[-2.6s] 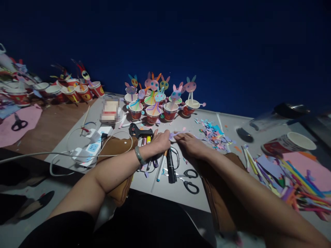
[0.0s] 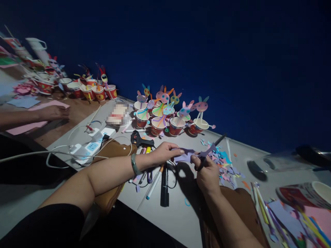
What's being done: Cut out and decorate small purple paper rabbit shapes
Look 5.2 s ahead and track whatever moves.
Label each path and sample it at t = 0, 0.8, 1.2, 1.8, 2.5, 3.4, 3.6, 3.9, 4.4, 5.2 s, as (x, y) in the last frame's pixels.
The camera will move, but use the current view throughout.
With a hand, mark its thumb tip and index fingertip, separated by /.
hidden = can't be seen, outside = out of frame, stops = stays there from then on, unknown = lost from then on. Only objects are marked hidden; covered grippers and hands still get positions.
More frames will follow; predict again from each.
black-handled scissors: (208, 152) (200, 153) (187, 155) (188, 155) (188, 154) (188, 154) (188, 154) (192, 152) (199, 151) (200, 152)
purple paper piece: (187, 154) (175, 129) (178, 133) (180, 140) (179, 141) (179, 142) (180, 143) (180, 145) (182, 155) (179, 145)
left hand: (186, 152)/(181, 156) (175, 129)/(173, 132) (179, 134)/(176, 136) (180, 140)/(178, 143) (180, 142)/(178, 146) (179, 142)/(179, 143) (180, 144)/(179, 145) (181, 146)/(181, 147) (184, 159)/(182, 155) (179, 147)/(174, 141)
right hand: (191, 155)/(191, 156) (186, 158)/(190, 160) (180, 163)/(183, 166) (184, 160)/(185, 170) (183, 160)/(187, 168) (182, 160)/(187, 170) (182, 160)/(186, 169) (187, 156)/(188, 168) (185, 159)/(191, 164) (195, 157)/(189, 161)

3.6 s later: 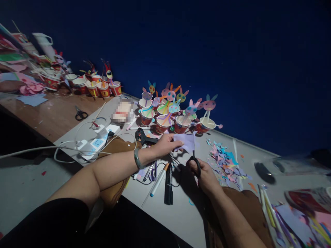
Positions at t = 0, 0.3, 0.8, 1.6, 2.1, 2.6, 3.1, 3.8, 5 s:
black-handled scissors: (194, 154) (198, 152) (206, 151) (207, 152) (212, 151) (200, 160) (224, 156) (219, 153) (189, 158)
purple paper piece: (186, 142) (186, 145) (187, 155) (185, 145) (179, 136) (181, 149) (185, 155) (182, 145) (182, 137)
left hand: (186, 143)/(185, 144) (188, 145)/(187, 146) (190, 159)/(187, 155) (185, 146)/(180, 141) (181, 139)/(180, 139) (182, 153)/(188, 152) (185, 156)/(195, 155) (185, 149)/(187, 148) (185, 143)/(182, 138)
right hand: (188, 160)/(192, 169) (193, 156)/(194, 168) (191, 159)/(196, 164) (202, 157)/(195, 161) (220, 152)/(201, 160) (221, 167)/(200, 184) (203, 160)/(205, 162) (202, 154)/(204, 159) (185, 167)/(186, 170)

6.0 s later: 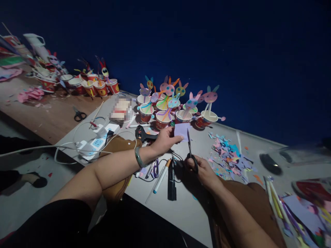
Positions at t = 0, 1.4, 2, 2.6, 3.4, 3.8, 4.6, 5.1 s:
black-handled scissors: (190, 151) (192, 151) (207, 145) (209, 145) (215, 145) (213, 146) (210, 147) (208, 147)
purple paper piece: (182, 132) (184, 138) (189, 151) (193, 152) (192, 150) (194, 153) stops
left hand: (186, 138)/(182, 132) (190, 145)/(186, 139) (190, 158)/(189, 153) (194, 154)/(188, 152) (184, 145)/(193, 145) (187, 155)/(198, 154) (197, 161)/(188, 153) (195, 155)/(190, 152)
right hand: (187, 158)/(190, 168) (188, 156)/(190, 167) (194, 153)/(196, 153) (195, 153)/(199, 155) (201, 149)/(197, 151) (195, 152)/(198, 156) (193, 155)/(196, 156) (190, 157)/(196, 157)

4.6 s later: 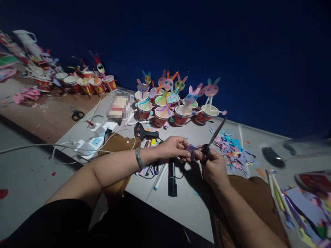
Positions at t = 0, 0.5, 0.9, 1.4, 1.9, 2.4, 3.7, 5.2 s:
black-handled scissors: (210, 143) (208, 143) (212, 142) (211, 142) (214, 143) (215, 142) (205, 143) (201, 143)
left hand: (197, 157)/(188, 149) (195, 151)/(190, 148) (196, 150)/(190, 150) (197, 150)/(191, 149) (196, 153)/(189, 152) (198, 159)/(189, 156) (194, 143)/(185, 148) (192, 141)/(186, 142)
right hand: (193, 151)/(196, 152) (190, 153)/(196, 153) (194, 152)/(197, 151) (193, 152)/(197, 153) (195, 151)/(199, 151) (197, 149)/(200, 151) (188, 153)/(194, 157) (188, 152)/(195, 160)

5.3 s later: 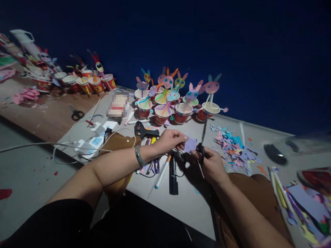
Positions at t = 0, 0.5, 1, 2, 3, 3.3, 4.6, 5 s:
black-handled scissors: (202, 141) (210, 138) (214, 138) (215, 141) (214, 140) (212, 140) (207, 140) (211, 139)
left hand: (193, 136)/(186, 142) (196, 145)/(188, 144) (196, 147)/(188, 145) (186, 145)/(192, 143) (197, 145)/(191, 143) (197, 146)/(190, 144) (198, 147)/(189, 148) (195, 147)/(193, 145)
right hand: (189, 151)/(195, 158) (195, 147)/(197, 150) (197, 147)/(200, 150) (195, 151)/(198, 149) (196, 148)/(200, 150) (194, 150)/(199, 152) (193, 148)/(198, 154) (197, 146)/(201, 153)

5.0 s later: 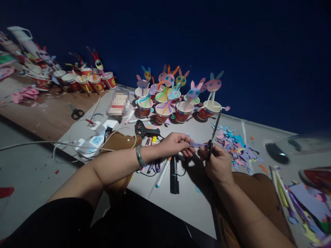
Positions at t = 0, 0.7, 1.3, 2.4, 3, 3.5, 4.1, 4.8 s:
black-handled scissors: (213, 138) (204, 143) (216, 137) (202, 143) (208, 139) (209, 139) (199, 145) (194, 147)
purple paper piece: (196, 145) (194, 149) (196, 145) (194, 147) (195, 145) (194, 144) (189, 131) (188, 132)
left hand: (196, 146)/(194, 145) (193, 150)/(191, 151) (190, 141)/(189, 141) (195, 148)/(191, 149) (197, 144)/(190, 144) (201, 149)/(191, 146) (195, 131)/(189, 133) (196, 133)/(190, 135)
right hand: (198, 146)/(202, 153) (191, 150)/(197, 153) (199, 146)/(203, 152) (191, 151)/(196, 153) (195, 147)/(200, 152) (195, 148)/(200, 152) (191, 155)/(186, 152) (188, 156)/(187, 159)

